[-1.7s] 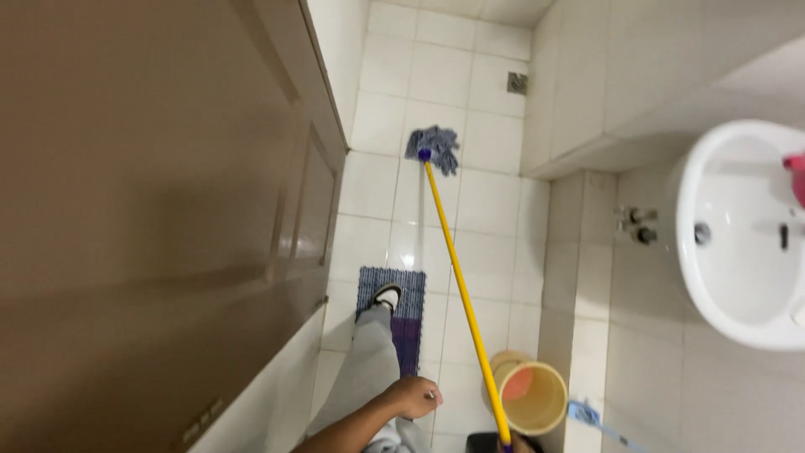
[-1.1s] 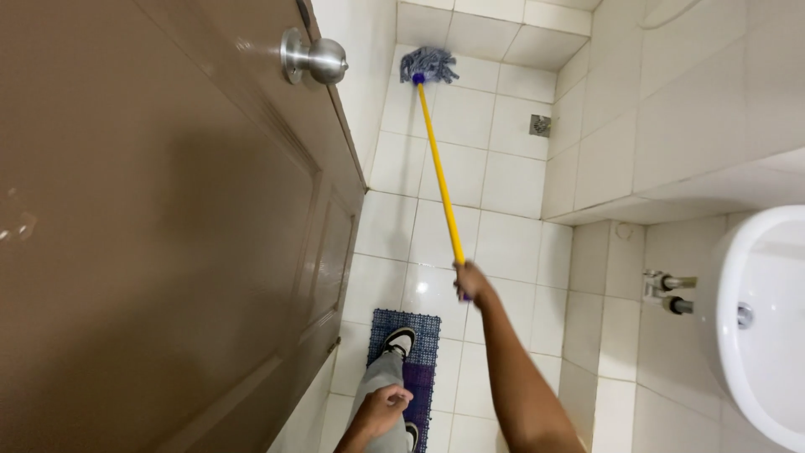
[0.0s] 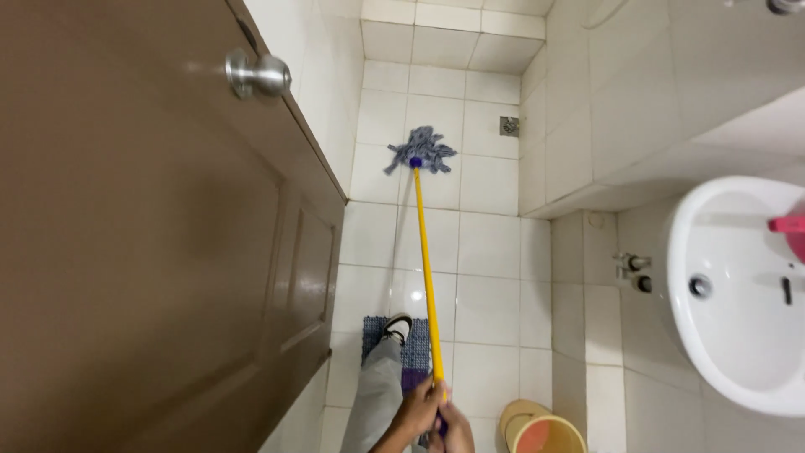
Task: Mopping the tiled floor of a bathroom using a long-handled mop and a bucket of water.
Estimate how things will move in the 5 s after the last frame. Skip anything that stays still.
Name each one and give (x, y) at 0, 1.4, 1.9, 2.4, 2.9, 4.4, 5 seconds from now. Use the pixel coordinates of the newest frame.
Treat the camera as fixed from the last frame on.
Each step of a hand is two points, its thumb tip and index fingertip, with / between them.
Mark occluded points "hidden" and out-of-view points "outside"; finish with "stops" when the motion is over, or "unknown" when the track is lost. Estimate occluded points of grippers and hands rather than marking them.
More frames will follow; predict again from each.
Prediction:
yellow-handled string mop: (426, 264) (468, 196) (443, 236) (422, 268) (425, 210) hidden (500, 373)
left hand: (444, 387)/(445, 384) (447, 371)/(450, 364) (425, 371)/(426, 365) (417, 366)/(420, 365) (415, 377)/(419, 373) outside outside

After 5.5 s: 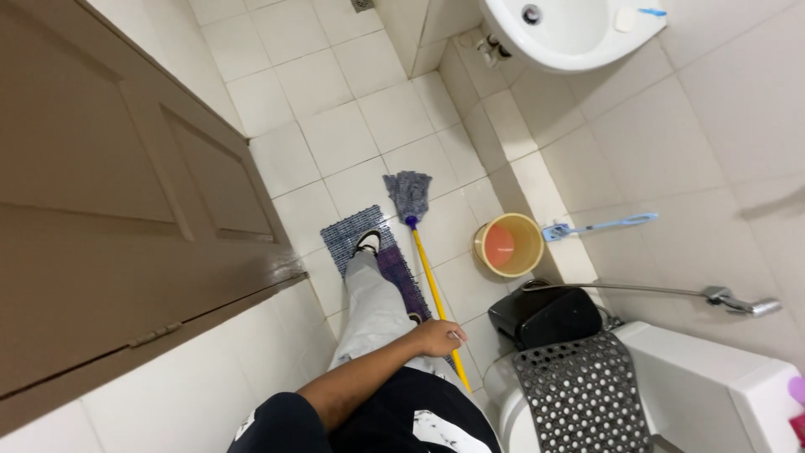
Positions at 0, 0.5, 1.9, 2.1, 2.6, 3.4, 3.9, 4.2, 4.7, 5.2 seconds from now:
yellow-handled string mop: (427, 191) (425, 219) hidden (400, 242) (423, 191) outside (472, 445) (447, 355) outside outside
left hand: (459, 339)/(461, 336) (419, 282)/(421, 281) (441, 407)/(453, 408) (415, 353)/(431, 349) (418, 300)/(442, 281) outside outside (424, 374)/(418, 364) outside outside

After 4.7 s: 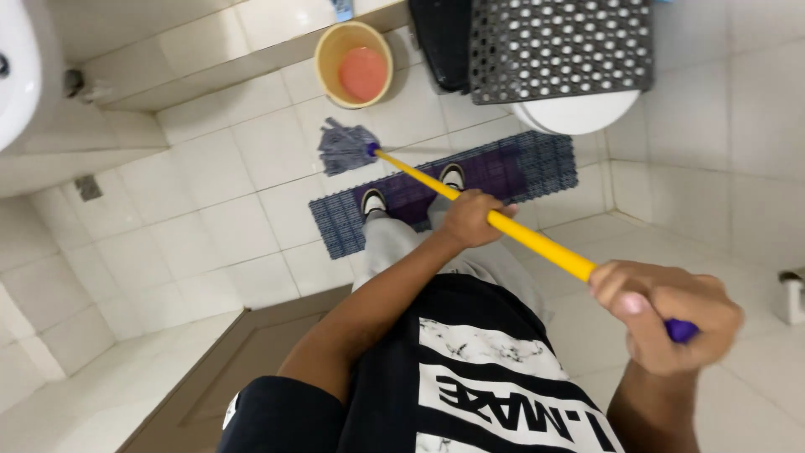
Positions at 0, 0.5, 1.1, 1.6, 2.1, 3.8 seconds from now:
yellow-handled string mop: (455, 196) (525, 204) (256, 228) (345, 181) (394, 163) (227, 224)
left hand: (513, 215)/(498, 223) (587, 231)/(558, 241) (335, 212)/(324, 202) (439, 179)/(433, 177) (500, 150)/(491, 144) (242, 297)/(247, 287)
right hand: (625, 287)/(632, 325) (754, 323)/(765, 354) (343, 228)/(355, 240) (508, 155)/(506, 167) (593, 73)/(597, 102) (299, 196)/(320, 200)

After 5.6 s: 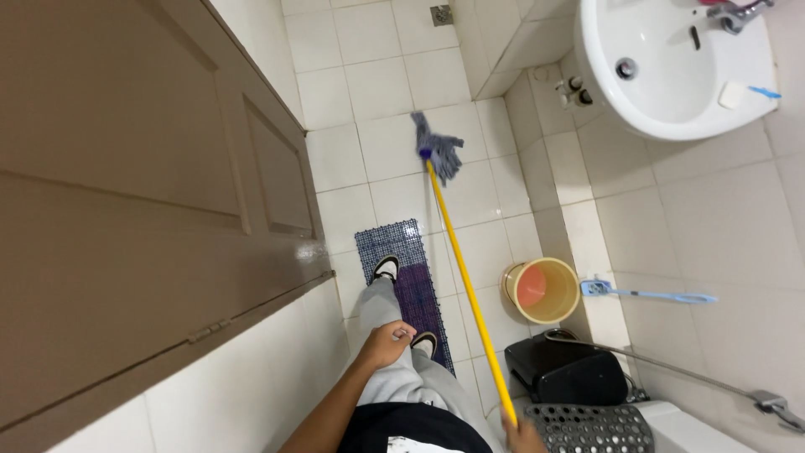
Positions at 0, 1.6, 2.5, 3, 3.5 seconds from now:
yellow-handled string mop: (462, 268) hidden (478, 264) (472, 253) (465, 242)
left hand: (409, 334)/(412, 332) (413, 346)/(417, 342) (411, 339)/(415, 335) (433, 351)/(436, 348) (383, 325)/(386, 324)

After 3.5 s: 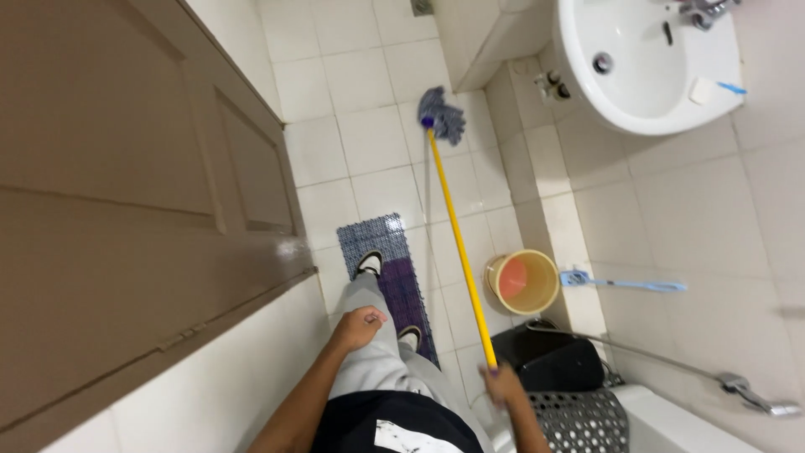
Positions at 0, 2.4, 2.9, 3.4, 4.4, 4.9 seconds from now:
yellow-handled string mop: (457, 233) (470, 265) (470, 258) (470, 251) (477, 292) (482, 318)
left hand: (379, 322)/(383, 320) (416, 341)/(418, 340) (449, 364)/(450, 362) (438, 325)/(438, 325) (510, 425)/(514, 422) (557, 426)/(541, 422)
right hand: (480, 365)/(489, 374) (503, 436)/(506, 433) unknown

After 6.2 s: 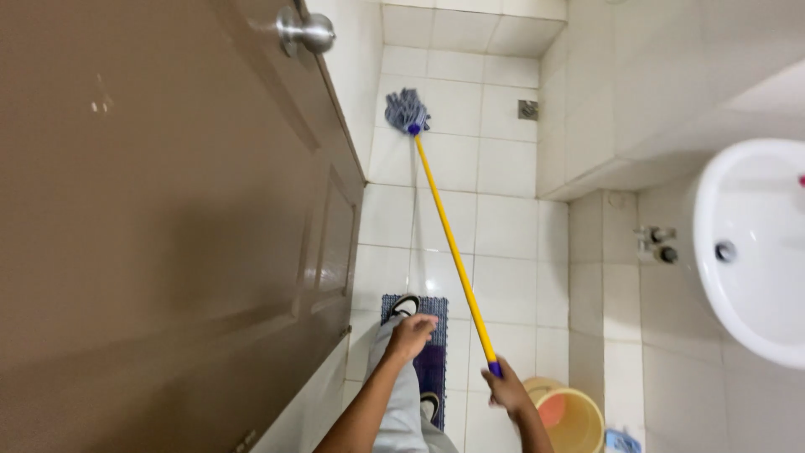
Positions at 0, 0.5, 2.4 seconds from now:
yellow-handled string mop: (449, 233) (452, 270) (450, 214)
left hand: (433, 321)/(436, 318) (495, 391)/(486, 382) (452, 341)/(456, 335)
right hand: (483, 369)/(488, 356) (478, 430)/(470, 424) (482, 358)/(489, 342)

